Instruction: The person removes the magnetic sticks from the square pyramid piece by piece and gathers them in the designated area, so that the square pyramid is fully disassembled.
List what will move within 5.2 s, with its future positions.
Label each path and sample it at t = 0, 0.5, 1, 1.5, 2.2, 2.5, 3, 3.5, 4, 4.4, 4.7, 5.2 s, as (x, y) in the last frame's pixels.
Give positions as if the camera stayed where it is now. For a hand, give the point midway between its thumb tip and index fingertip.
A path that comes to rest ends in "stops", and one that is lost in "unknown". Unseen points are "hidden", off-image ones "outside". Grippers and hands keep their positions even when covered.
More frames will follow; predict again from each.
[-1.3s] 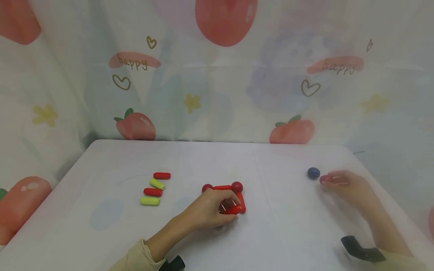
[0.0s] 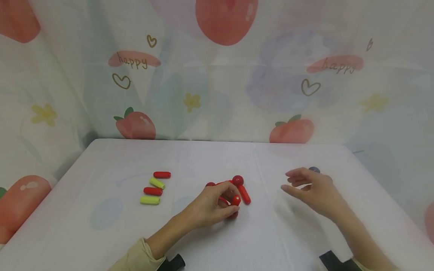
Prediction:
red magnetic ball: (232, 213) (232, 213) (234, 212) (235, 214) (235, 215) (235, 215) (235, 215) (236, 214) (238, 209) (239, 205) (242, 200) (244, 197)
red magnetic ball: (210, 186) (215, 186) (219, 186) (223, 186) (223, 186) (223, 186) (223, 186) (220, 188) (218, 191) (218, 196) hidden hidden
red magnetic ball: (237, 181) (237, 181) (241, 181) (253, 187) (252, 187) (253, 187) (253, 187) (249, 185) (246, 184) (245, 185) (244, 187) (228, 185)
red magnetic stick: (235, 202) (227, 203) (223, 202) (217, 199) (187, 186) (156, 176) (139, 172) (139, 176) stops
red magnetic stick: (225, 183) (228, 184) (228, 185) (238, 187) (238, 187) (238, 187) (238, 187) (234, 186) (232, 187) (234, 189) hidden hidden
red magnetic stick: (244, 194) (243, 190) (245, 190) (254, 194) hidden hidden hidden (252, 193) (254, 203) (255, 205) (257, 204) (237, 192)
left hand: (245, 204) (238, 205) (231, 204) (226, 202) (194, 189) (165, 178) (148, 175) (148, 176) (199, 182) (238, 199) (243, 204) (241, 205)
right hand: (290, 183) (241, 213) (240, 214) (242, 216) (242, 216) (242, 216) (242, 216) (243, 215) (247, 211) (250, 206) (251, 201) (253, 199)

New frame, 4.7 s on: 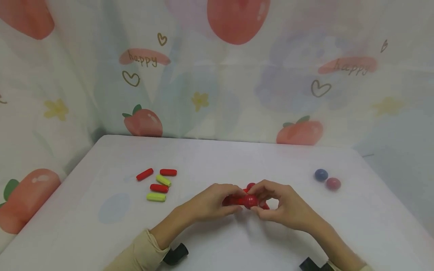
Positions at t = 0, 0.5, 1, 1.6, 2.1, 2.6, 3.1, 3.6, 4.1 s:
red magnetic ball: (251, 201) (252, 198) (251, 204) (306, 182) (343, 188) (345, 194) stops
red magnetic ball: (252, 187) (235, 185) (235, 186) (233, 185) (233, 185) (233, 185) (233, 185) (235, 187) hidden
red magnetic stick: (264, 205) (245, 192) (245, 193) (247, 194) (247, 194) (247, 194) (247, 194) (250, 195) (252, 193)
right hand: (259, 202) (260, 200) (259, 206) (310, 183) (345, 188) (347, 194) (353, 190) (321, 183) (283, 201)

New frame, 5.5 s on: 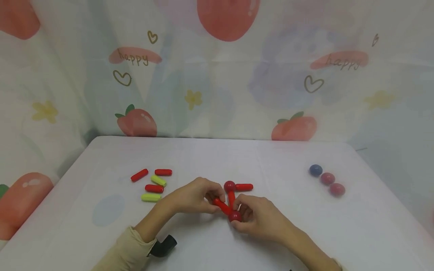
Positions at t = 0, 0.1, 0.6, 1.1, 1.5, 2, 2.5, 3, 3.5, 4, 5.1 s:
red magnetic ball: (235, 217) (237, 215) (238, 216) (244, 209) (246, 208) (246, 208) (247, 208) (249, 209) (250, 210) (247, 210) (290, 178)
red magnetic ball: (229, 187) (230, 186) (230, 186) (234, 180) (235, 180) (233, 180) (230, 182) (224, 186) hidden hidden hidden
red magnetic stick: (222, 206) (224, 206) (222, 202) (206, 190) (149, 181) (130, 187) stops
red magnetic stick: (232, 200) (233, 199) (234, 199) (239, 193) (240, 193) (239, 193) (237, 194) (235, 197) (235, 203) (231, 206) (230, 205)
red magnetic stick: (244, 187) (244, 186) (244, 185) (248, 180) (248, 179) (247, 179) (242, 178) (234, 179) (226, 181) (219, 183) hidden
left hand: (229, 206) (230, 206) (232, 203) (215, 192) (159, 184) (140, 190) (159, 186) (230, 203) (245, 205) (241, 208) (240, 207)
right hand: (240, 219) (242, 217) (243, 218) (248, 211) (251, 210) (250, 209) (252, 209) (255, 210) (255, 213) (252, 213) (295, 181)

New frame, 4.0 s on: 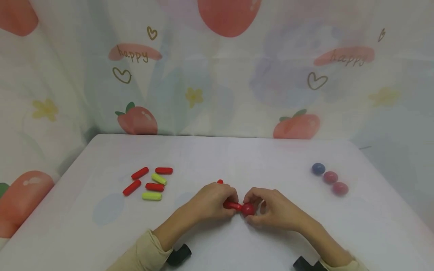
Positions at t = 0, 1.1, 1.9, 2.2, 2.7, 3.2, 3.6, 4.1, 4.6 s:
red magnetic ball: (248, 210) (292, 178) (314, 179) (315, 179) stops
red magnetic ball: hidden hidden hidden hidden (240, 212) (253, 211) (252, 209) (250, 209) (249, 212)
red magnetic stick: (233, 205) (231, 204) (232, 206) (234, 206) (239, 198) (238, 204) (235, 206) (234, 206) (222, 194)
red magnetic stick: (220, 182) hidden hidden hidden hidden (251, 196) stops
left hand: (242, 207) (241, 206) (241, 208) (245, 205) (248, 200) (245, 206) (244, 208) (243, 207) (232, 196)
right hand: (254, 212) (297, 180) (318, 180) (320, 180) (310, 174) (276, 195) (259, 211) (257, 211) (256, 214)

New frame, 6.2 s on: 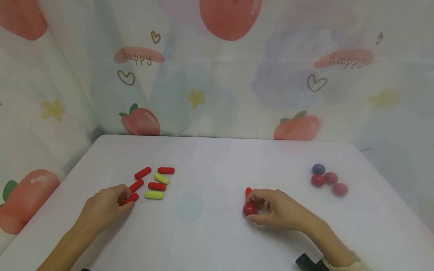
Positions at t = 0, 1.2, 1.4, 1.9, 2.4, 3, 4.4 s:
red magnetic ball: (250, 210) (254, 206) (252, 206) (252, 203) (251, 202) (287, 179) (323, 193)
red magnetic stick: (248, 194) (238, 201) (237, 200) (236, 199) (231, 196) (233, 194) (160, 204)
left hand: (141, 203) (242, 203) (242, 201) (242, 199) (240, 198) (241, 196) (171, 206)
right hand: (255, 212) (261, 210) (259, 208) (259, 206) (258, 204) (292, 179) (327, 188)

